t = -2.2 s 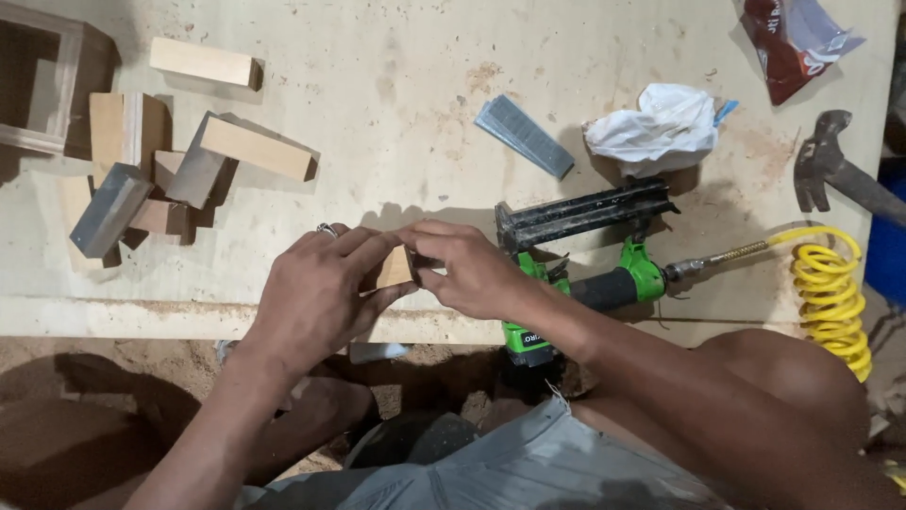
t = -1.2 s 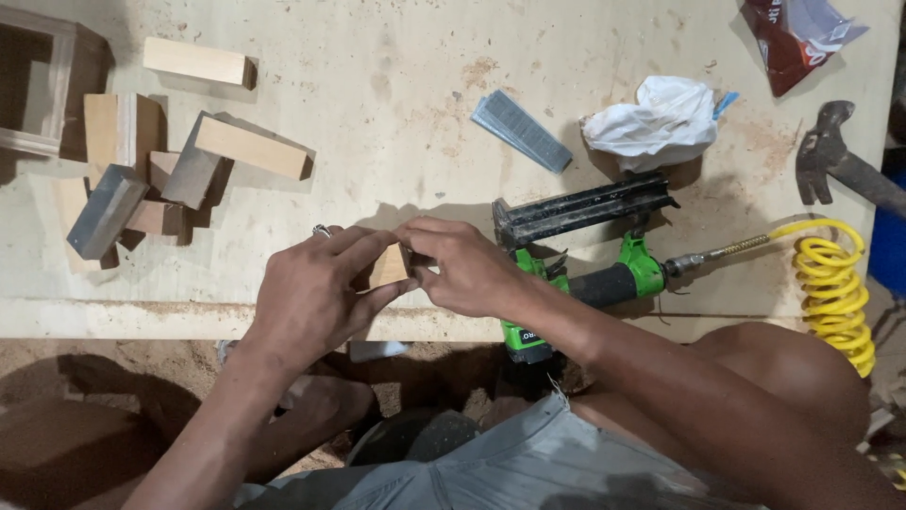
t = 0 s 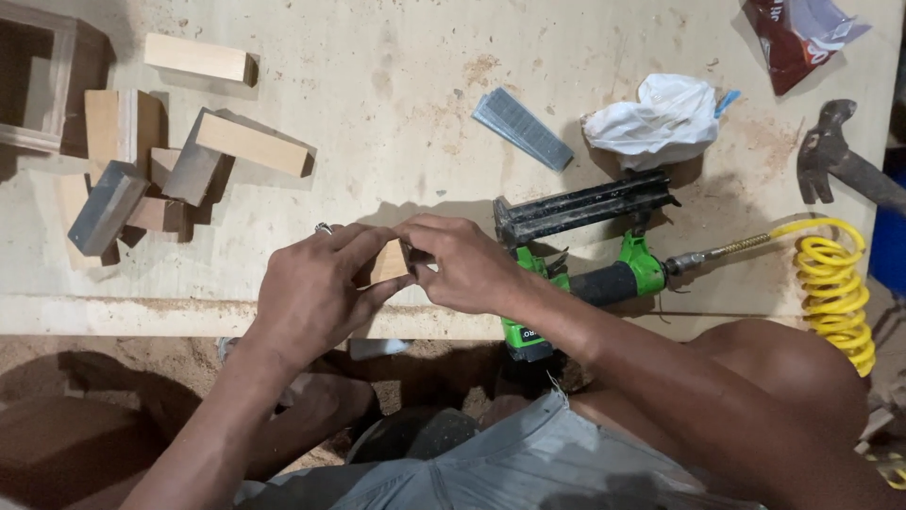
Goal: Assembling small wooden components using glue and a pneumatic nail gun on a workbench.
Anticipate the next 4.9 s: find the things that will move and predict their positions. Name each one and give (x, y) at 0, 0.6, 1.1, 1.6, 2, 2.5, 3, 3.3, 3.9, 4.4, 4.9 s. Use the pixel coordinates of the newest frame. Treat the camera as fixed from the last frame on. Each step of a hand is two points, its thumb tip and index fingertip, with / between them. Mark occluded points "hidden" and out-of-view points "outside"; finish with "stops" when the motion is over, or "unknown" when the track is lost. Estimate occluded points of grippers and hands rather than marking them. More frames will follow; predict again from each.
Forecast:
green pneumatic nail gun: (573, 273) (573, 273) (573, 273) (573, 273) (573, 273) (573, 273) (573, 273) (573, 273) (546, 270) (414, 282) (358, 315)
left hand: (399, 283)/(394, 239) (388, 289)/(388, 242) (402, 284)/(393, 242) (399, 288)/(387, 244) (395, 287)/(391, 242) (401, 285)/(391, 242) (401, 283)/(391, 241) (401, 290)/(389, 253) (413, 285)/(376, 266) (412, 287)/(377, 275) (416, 286)/(378, 274)
right hand: (414, 263)/(391, 255) (415, 261)/(393, 256) (416, 264)/(396, 259) (416, 261)/(396, 263) (418, 263)/(402, 265) (421, 261)/(406, 264) (431, 275)/(401, 209) (578, 333)/(546, 238) (603, 308)/(580, 260) (526, 289)/(549, 278) (530, 283)/(552, 273)

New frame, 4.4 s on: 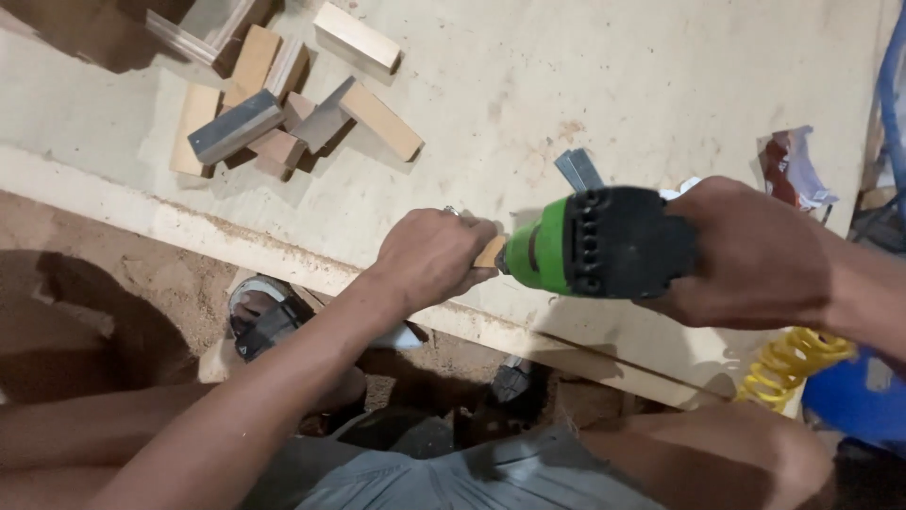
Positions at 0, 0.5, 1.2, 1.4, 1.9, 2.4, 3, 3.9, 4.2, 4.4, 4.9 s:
green pneumatic nail gun: (602, 246) (582, 251) (573, 222) (637, 202) (659, 315) (697, 352) stops
small plywood frame assembly: (487, 255) (486, 256) (486, 254) (491, 252) (484, 240) (471, 217) (498, 235) (577, 276) (584, 283) (585, 277) (566, 248)
white plastic glue bag: (681, 188) (681, 188) (681, 188) (681, 188) (681, 188) (681, 188) (670, 198) (728, 289) (754, 292) (762, 286) (735, 345)
left hand: (497, 275)/(473, 256) (498, 276)/(471, 256) (499, 278)/(476, 254) (500, 276)/(497, 240) (499, 210)/(502, 203) (457, 140)/(442, 127) (453, 261)/(475, 151) (554, 339)/(580, 197) (541, 323)/(606, 224) (541, 311)/(600, 232) (551, 308)/(559, 185)
right hand: (637, 289)/(653, 286) (635, 287)/(654, 284) (636, 274)/(645, 269) (691, 283)/(690, 270) (653, 361)/(636, 288) (670, 329)/(653, 268) (660, 215)/(674, 189) (677, 321)/(666, 262) (699, 330)/(705, 314) (707, 295)/(677, 295) (675, 370)/(727, 368)

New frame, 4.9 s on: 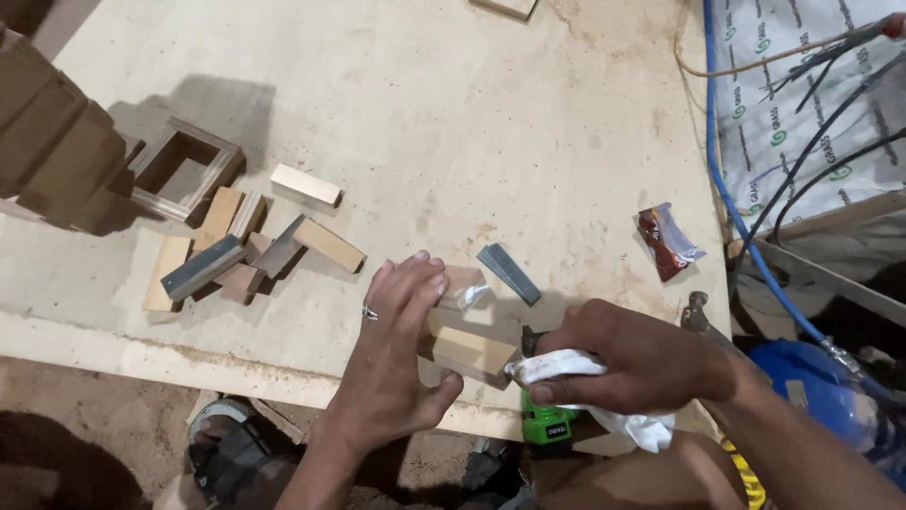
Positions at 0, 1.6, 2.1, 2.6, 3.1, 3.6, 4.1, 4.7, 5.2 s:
small plywood frame assembly: (460, 326) (444, 281) (435, 293) (435, 305) (435, 318) (434, 313) (435, 325) (446, 325) (443, 322)
white plastic glue bag: (580, 377) (638, 280) stops
tan wooden block: (328, 244) (337, 254) (343, 226) (352, 179) (455, 187) (392, 237) (358, 263) (468, 311) (456, 312)
left hand: (465, 377)/(438, 282) (360, 244)/(325, 188) (346, 260)/(323, 239) (329, 117)/(374, 134) (440, 143)/(429, 116) unknown
right hand: (528, 399)/(572, 393) (468, 294)/(472, 263) (457, 295)/(451, 280) unknown

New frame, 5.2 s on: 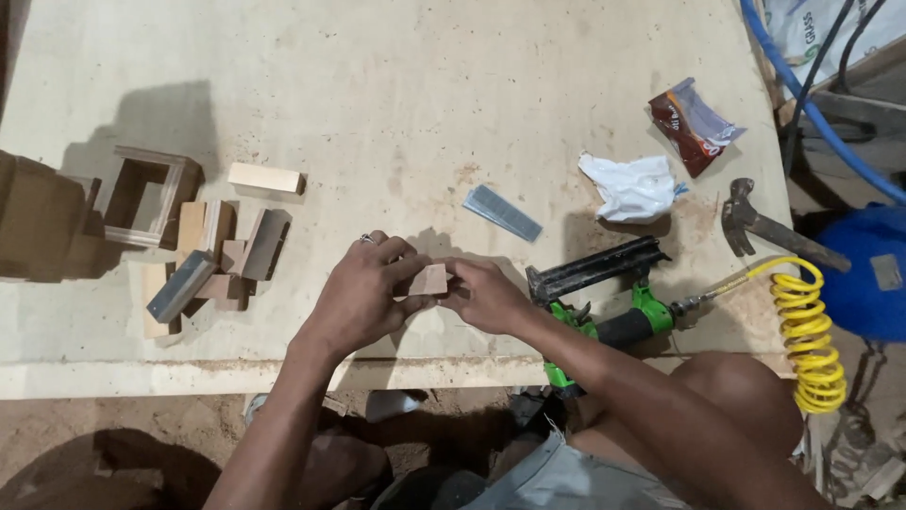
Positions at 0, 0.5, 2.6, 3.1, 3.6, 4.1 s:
green pneumatic nail gun: (600, 310) (600, 310) hidden (593, 294) (537, 254) (470, 264)
left hand: (434, 305)/(420, 283) (440, 302)/(432, 269) (454, 302)/(430, 277) (444, 306)/(431, 283) (441, 296)/(426, 283) (444, 305)/(432, 284)

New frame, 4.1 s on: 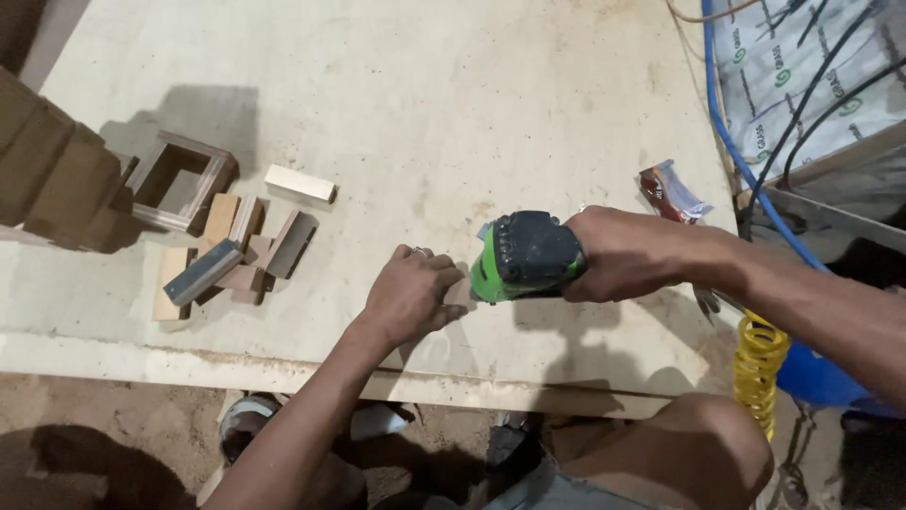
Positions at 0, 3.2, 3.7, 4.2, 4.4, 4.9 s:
green pneumatic nail gun: (528, 258) (607, 329) stops
small plywood frame assembly: (457, 296) (464, 292) (444, 287) (419, 282) (398, 273) (405, 277)
tan wooden block: (457, 292) (464, 289) (445, 283) (419, 276) (396, 269) (406, 272)
left hand: (460, 312)/(450, 293) (353, 320)/(351, 225) unknown
right hand: (565, 292)/(574, 288) (483, 292)/(492, 256) unknown

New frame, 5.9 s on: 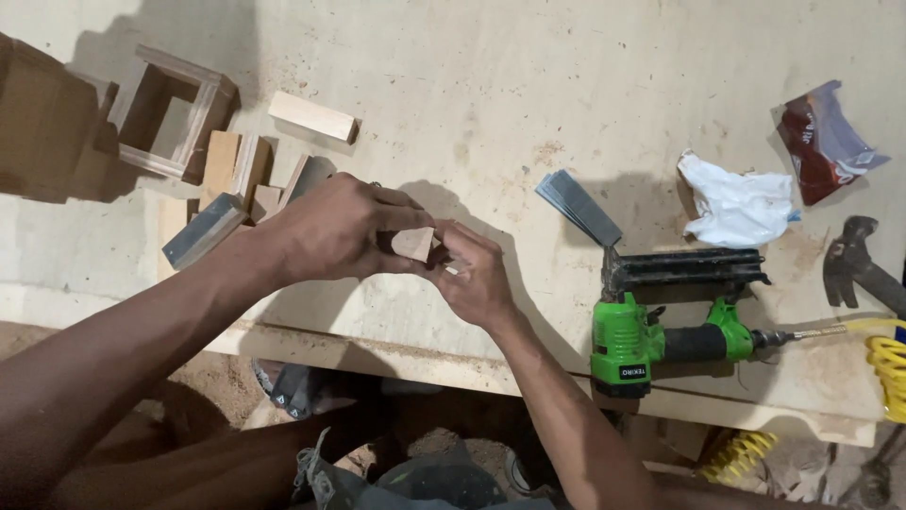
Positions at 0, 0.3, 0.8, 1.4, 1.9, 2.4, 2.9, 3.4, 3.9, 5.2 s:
green pneumatic nail gun: (668, 323) (668, 323) (668, 323) (696, 399) (633, 364) (552, 318) (444, 258) (473, 230) (476, 219) hidden
small plywood frame assembly: (413, 251) (415, 250) (416, 249) (478, 258) (453, 261) (428, 264) (400, 267) (402, 264) (408, 257) (374, 279)
tan wooden block: (412, 244) (414, 243) (416, 243) hidden hidden hidden (399, 262) (400, 259) hidden hidden
left hand: (426, 273)/(416, 237) (429, 271)/(414, 239) (432, 273)/(397, 249) (482, 292)/(483, 251) unknown
right hand: (403, 259)/(420, 258) (408, 261)/(421, 259) (418, 265)/(427, 256) (648, 359)/(632, 275) unknown

